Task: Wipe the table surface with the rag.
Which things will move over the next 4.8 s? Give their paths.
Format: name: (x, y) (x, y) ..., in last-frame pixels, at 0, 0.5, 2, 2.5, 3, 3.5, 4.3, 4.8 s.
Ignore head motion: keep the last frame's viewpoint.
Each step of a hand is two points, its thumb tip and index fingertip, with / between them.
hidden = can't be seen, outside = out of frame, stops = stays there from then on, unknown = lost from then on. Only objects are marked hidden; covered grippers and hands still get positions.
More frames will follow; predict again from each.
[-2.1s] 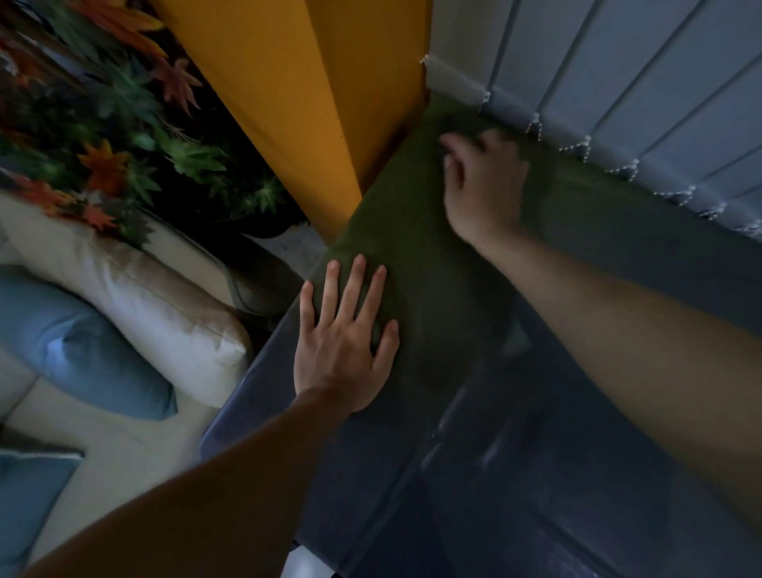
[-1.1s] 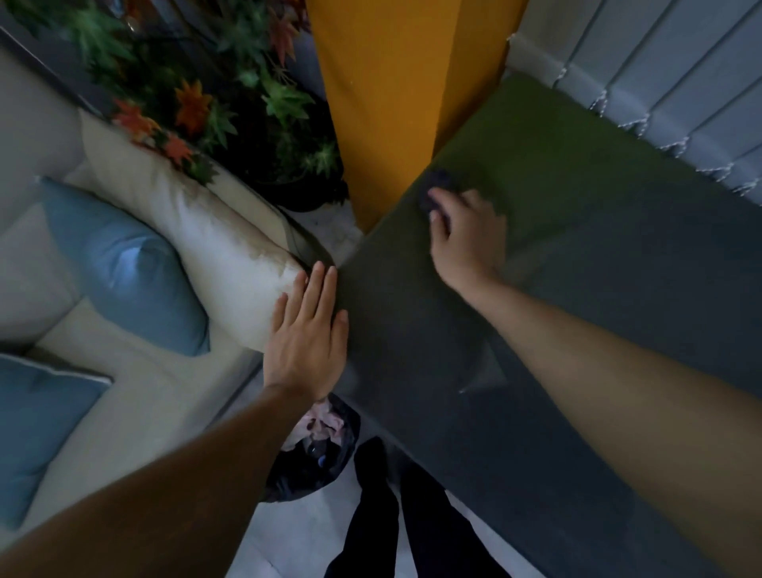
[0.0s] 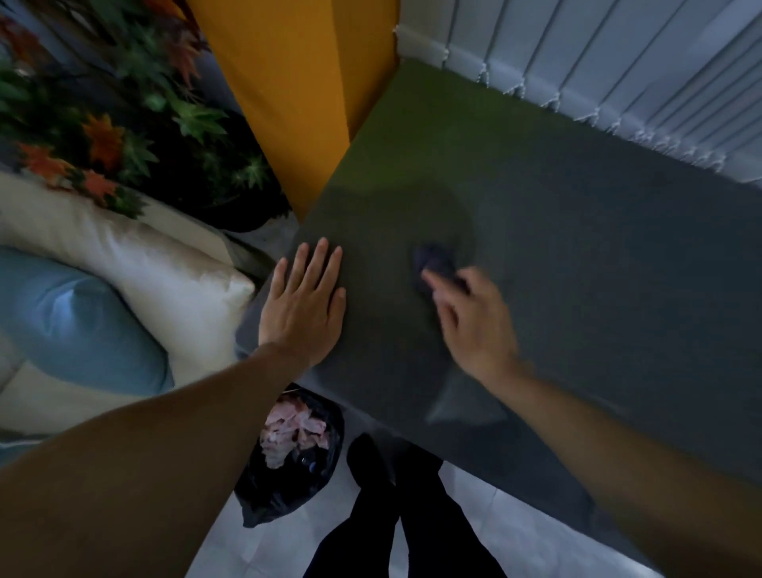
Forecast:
dark purple rag: (436, 266) (484, 267) (514, 157) (627, 178) (639, 168) (585, 175) (532, 223) (466, 298)
left hand: (340, 285)/(333, 246) (433, 240)/(430, 202) (445, 236)/(433, 197) (519, 213)/(508, 176) (541, 222)/(530, 182) (543, 221)/(528, 183) (436, 262)/(432, 228) (411, 287)/(412, 251)
right hand: (443, 292)/(429, 269) (500, 288)/(480, 269) (521, 174)/(511, 160) (624, 201)/(626, 181) (624, 179)/(629, 160) (593, 193)/(586, 175) (540, 246)/(537, 226) (461, 326)/(455, 303)

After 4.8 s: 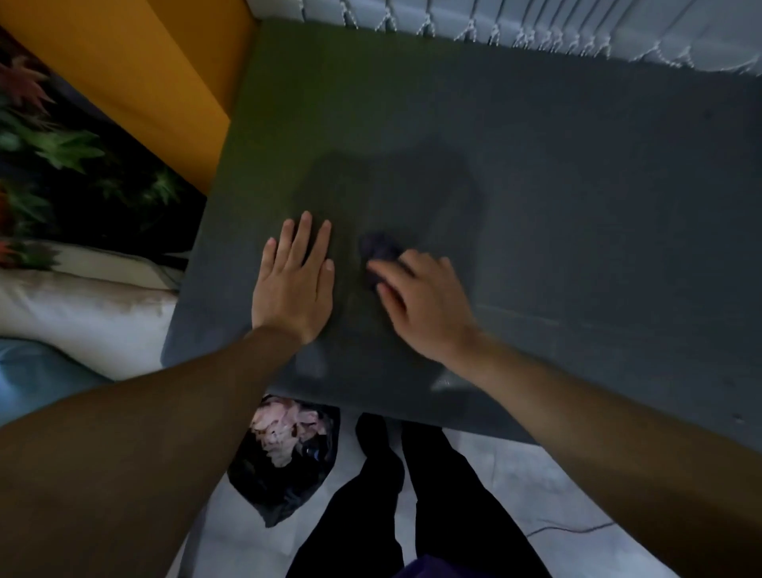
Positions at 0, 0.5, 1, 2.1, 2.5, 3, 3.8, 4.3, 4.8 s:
dark purple rag: (381, 255) (386, 339) (532, 296) (629, 256) (648, 186) (623, 118) (704, 88) (673, 88) (645, 80)
left hand: (325, 259)/(319, 222) (328, 267)/(319, 227) (417, 272)/(415, 228) (551, 183)/(549, 141) (559, 173)/(557, 132) (559, 175)/(554, 133) (553, 177)/(548, 137) stops
right hand: (382, 284)/(373, 263) (402, 361)/(385, 340) (532, 325)/(532, 296) (624, 277)/(622, 255) (643, 206)/(642, 188) (623, 139)/(613, 123) (688, 112)/(686, 95) (667, 113)/(660, 96) (640, 99)/(637, 83)

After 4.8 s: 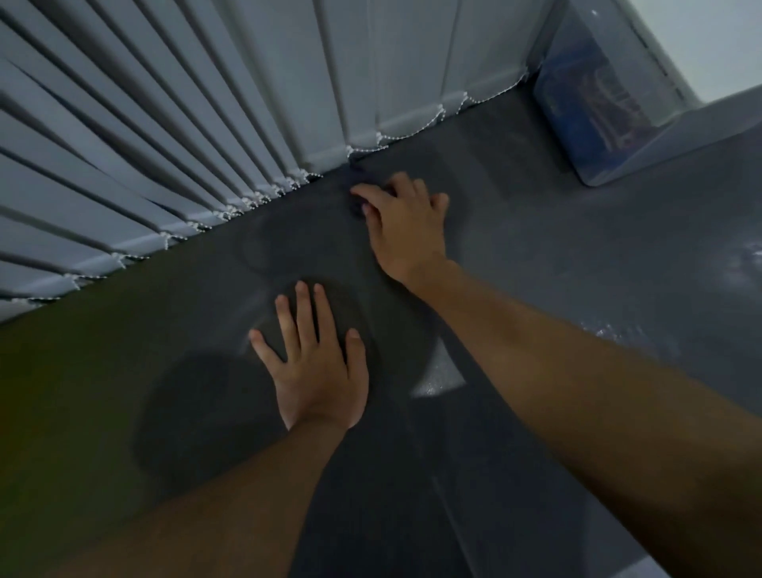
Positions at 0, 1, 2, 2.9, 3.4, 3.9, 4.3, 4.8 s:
dark purple rag: (364, 186) (461, 360) (668, 419) (634, 325) (621, 241) (627, 192) (621, 213) (623, 249)
left hand: (346, 331)/(311, 290) (374, 350)/(370, 301) (562, 340)/(556, 287) (561, 336)/(547, 282) stops
right hand: (372, 206)/(361, 188) (477, 389)/(463, 361) (652, 448)/(648, 413) (638, 353)/(625, 329) (636, 263)/(618, 243) (624, 213)/(610, 194) (620, 239)/(605, 219) (641, 272)/(620, 253)

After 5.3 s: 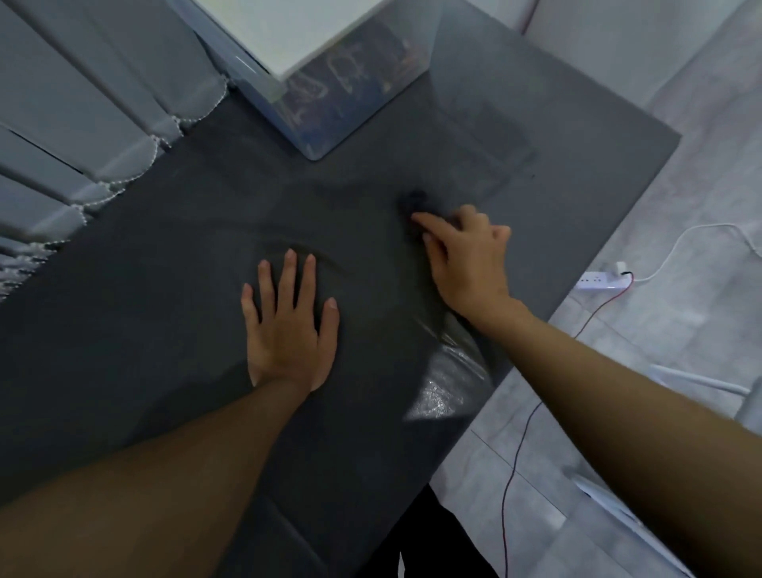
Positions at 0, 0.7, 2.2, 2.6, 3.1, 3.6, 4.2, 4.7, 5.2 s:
dark purple rag: (420, 211) (441, 314) (428, 174) (385, 124) (406, 114) (457, 122) (398, 206) (335, 187) (207, 173)
left hand: (327, 300)/(301, 258) (390, 276)/(373, 230) (407, 273)/(388, 226) (407, 273)/(388, 227) (406, 275)/(389, 229) (407, 274)/(388, 227) (344, 267)/(316, 230) (176, 295)/(137, 267) (175, 295)/(138, 265)
right hand: (432, 230)/(421, 212) (458, 335)/(443, 314) (434, 194)/(422, 180) (391, 142)/(377, 128) (419, 131)/(406, 118) (458, 151)/(450, 128) (413, 226)/(400, 207) (343, 212)/(340, 190) (211, 193)/(202, 178)

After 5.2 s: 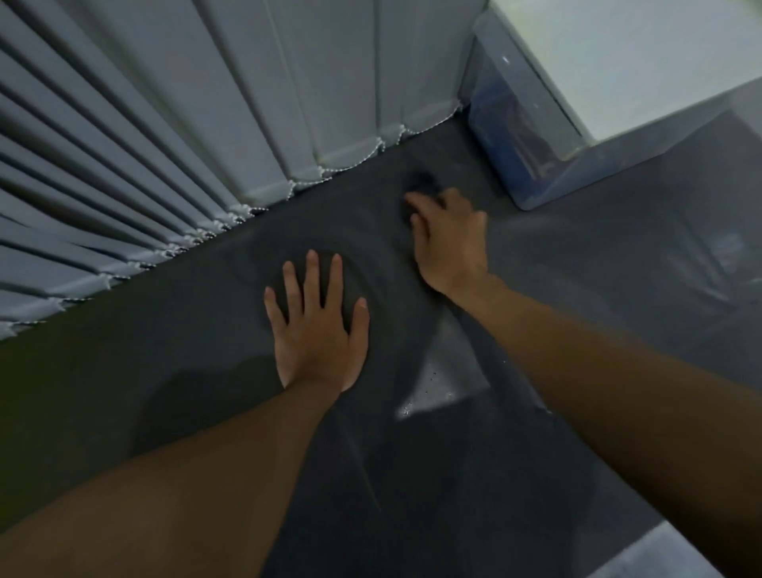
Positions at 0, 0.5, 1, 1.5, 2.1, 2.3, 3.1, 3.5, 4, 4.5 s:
dark purple rag: (423, 192) (390, 161) (467, 197) (529, 266) (577, 355) (680, 332) outside outside outside (729, 170)
left hand: (357, 299)/(329, 257) (358, 301)/(330, 258) (359, 300)/(331, 257) (386, 317)/(378, 274) (500, 338)/(482, 284) (542, 343)/(528, 288) (677, 271)/(656, 223) (689, 262)/(668, 212) stops
right hand: (420, 212)/(413, 193) (397, 183)/(386, 169) (471, 223)/(465, 201) (527, 299)/(521, 273) (590, 383)/(569, 356) (675, 363)/(671, 335) outside outside outside (735, 193)/(718, 174)

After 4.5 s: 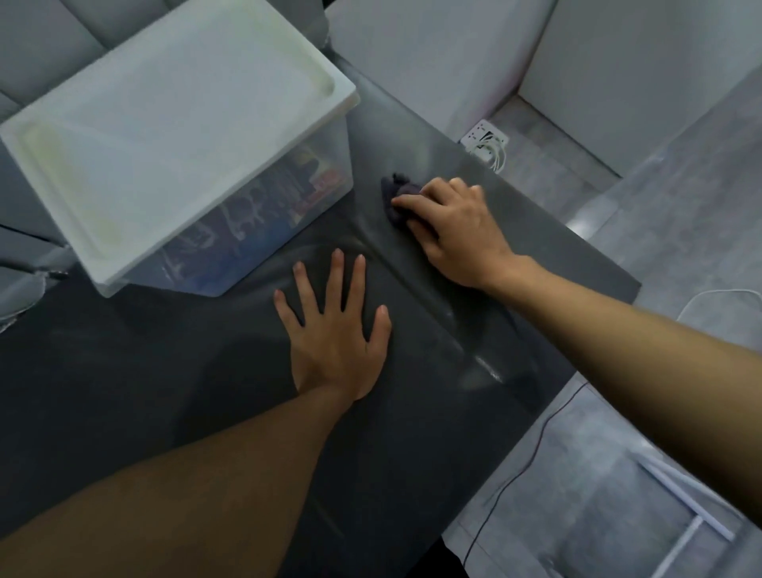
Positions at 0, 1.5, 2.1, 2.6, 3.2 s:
dark purple rag: (402, 195) (386, 155) (457, 243) (472, 304) (536, 289)
left hand: (380, 305)/(353, 256) (380, 311)/(353, 263) (394, 310)/(355, 258) (415, 342)/(392, 278) (406, 345)/(387, 267)
right hand: (413, 219)/(401, 200) (411, 170)/(392, 154) (478, 272)/(461, 247) (492, 333)/(478, 304) (518, 302)/(541, 243)

